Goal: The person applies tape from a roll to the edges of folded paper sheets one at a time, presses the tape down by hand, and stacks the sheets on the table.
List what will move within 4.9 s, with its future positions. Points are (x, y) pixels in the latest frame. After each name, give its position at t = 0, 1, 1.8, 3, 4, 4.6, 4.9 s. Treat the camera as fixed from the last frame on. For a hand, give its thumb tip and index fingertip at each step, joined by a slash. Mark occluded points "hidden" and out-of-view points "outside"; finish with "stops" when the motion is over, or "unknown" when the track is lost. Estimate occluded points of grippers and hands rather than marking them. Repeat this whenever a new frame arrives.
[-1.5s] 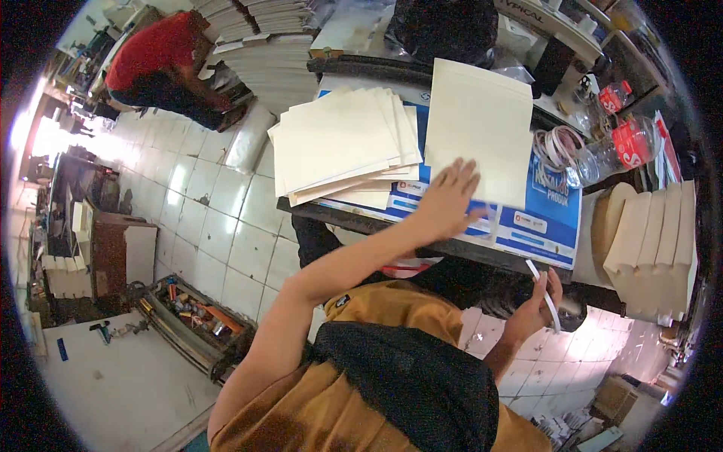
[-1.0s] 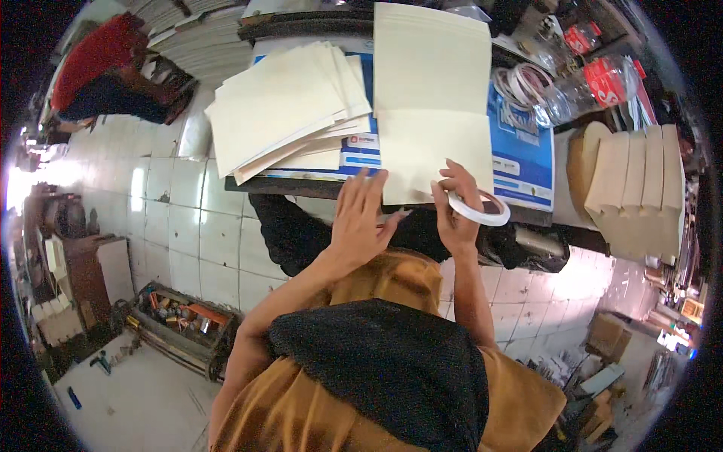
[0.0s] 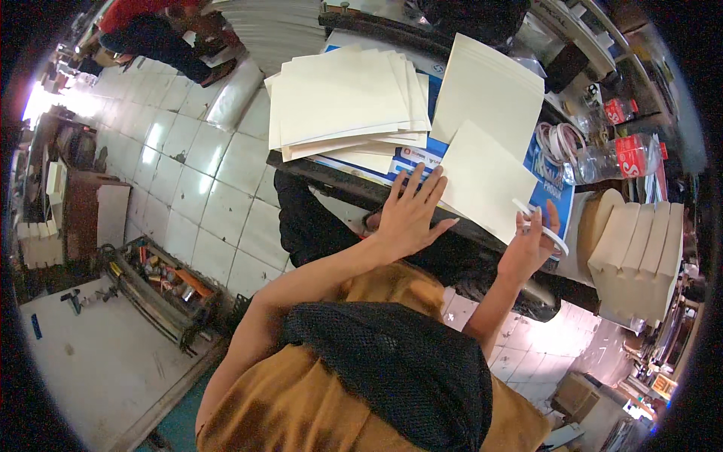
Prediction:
white tape roll: (542, 228) (477, 222) (498, 232) (524, 257) (528, 243) (526, 264) (521, 305)
cream folded paper sheet: (487, 181) (482, 182) (482, 180) (473, 179) (467, 160) (464, 172) (462, 183)
left hand: (453, 221)/(442, 177) (420, 218)/(426, 182) (426, 228)/(428, 196) (415, 222)/(425, 193) (481, 220)/(486, 190) (489, 233)/(489, 198) (486, 242)/(489, 205)
right hand: (538, 211)/(548, 202) (445, 204)/(458, 185) (477, 207)/(488, 201) (505, 233)/(516, 223) (509, 233)/(514, 227) (503, 245)/(513, 237) (527, 277)/(538, 271)

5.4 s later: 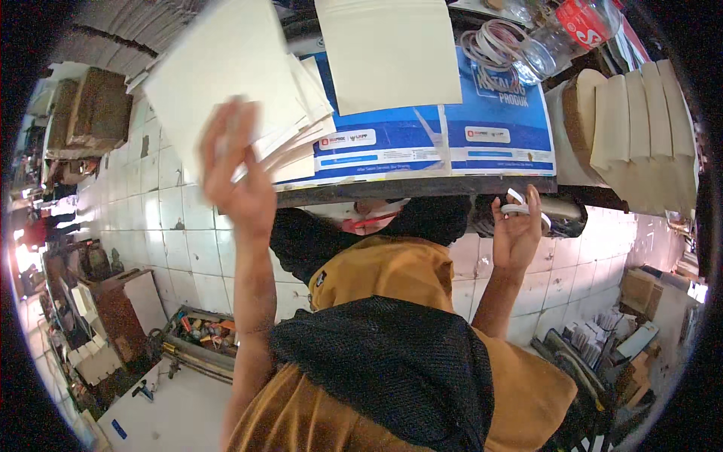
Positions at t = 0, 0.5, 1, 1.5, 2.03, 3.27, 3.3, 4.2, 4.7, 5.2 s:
white tape roll: (526, 216) (529, 208) (444, 157) (418, 161) (467, 170) (490, 190) (486, 192) (509, 196) (544, 228) (520, 216)
cream folded paper sheet: (220, 85) (253, 123) (253, 123) (253, 123) (253, 123) (253, 123) (253, 123) (253, 123) (253, 123) hidden
cream folded paper sheet: (390, 52) (393, 56) (403, 130) (402, 130) (405, 131) (401, 124) (398, 124) (396, 126) (402, 129) (254, 117)
left hand: (248, 140)/(241, 104) (424, 125)/(403, 84) (360, 194)/(334, 161) (362, 214)/(335, 183) (377, 214)/(359, 183) (395, 190)/(383, 152) (404, 181)/(393, 142) (452, 175)/(438, 140) (390, 195)/(388, 151) (296, 138)/(288, 105)
right hand: (535, 199)/(531, 185) (524, 190)/(528, 176) (396, 165)/(401, 149) (376, 175)/(377, 166) (427, 162)/(440, 142) (458, 167)/(463, 157) (452, 168)/(457, 160) (478, 182)/(484, 169) (553, 209)/(554, 188) (538, 201)/(534, 185)

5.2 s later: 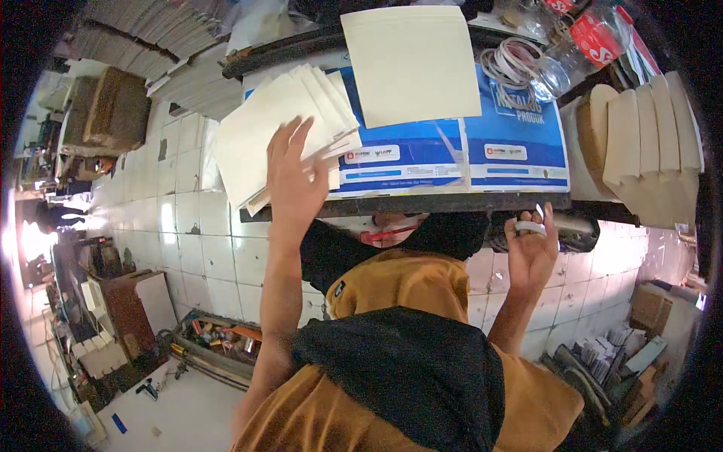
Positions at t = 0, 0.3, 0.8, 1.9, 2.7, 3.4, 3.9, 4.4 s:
white tape roll: (533, 232) (519, 218) (451, 198) (456, 204) (541, 189) (537, 189) (524, 197) (523, 209)
cream folded paper sheet: (411, 66) (406, 69) (420, 146) stops
left hand: (318, 153)/(310, 121) (429, 147)/(417, 111) (374, 216)/(361, 185) (387, 225)/(377, 198) (388, 223)/(385, 196) (388, 222)/(384, 196) (447, 192)/(435, 148) (471, 192)/(463, 155)
right hand: (551, 217)/(546, 201) (499, 197)/(513, 183) (403, 184)/(405, 167) (409, 194)/(412, 168) (505, 165)/(523, 148) (502, 165)/(513, 149) (483, 185)/(490, 174) (484, 192)/(493, 179)

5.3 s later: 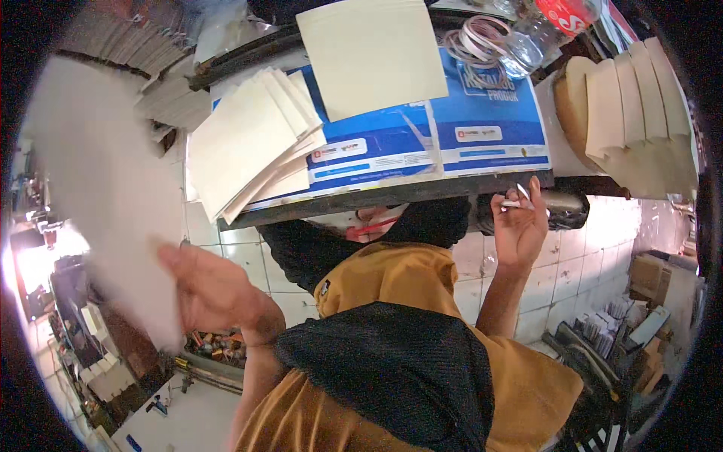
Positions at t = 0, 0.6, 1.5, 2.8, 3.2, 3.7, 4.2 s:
white tape roll: (524, 207) (516, 204) (402, 174) (505, 172) (512, 170) (508, 167) (497, 174)
cream folded paper sheet: (107, 198) (241, 146) stops
cream folded paper sheet: (373, 58) (370, 60) (393, 140) (396, 141) (397, 139) (395, 139) (397, 125)
left hand: (162, 246)/(156, 226) (403, 119)/(388, 84) (351, 227)/(334, 195) (360, 227)/(355, 197) (359, 225)/(352, 198) (357, 227)/(350, 197) (386, 188)/(366, 152)
right hand: (539, 192)/(532, 175) (481, 183)/(487, 170) (366, 196)/(349, 178) (473, 164)/(485, 146) (475, 159)/(485, 143) (475, 157)/(479, 145) (462, 168)/(463, 163)

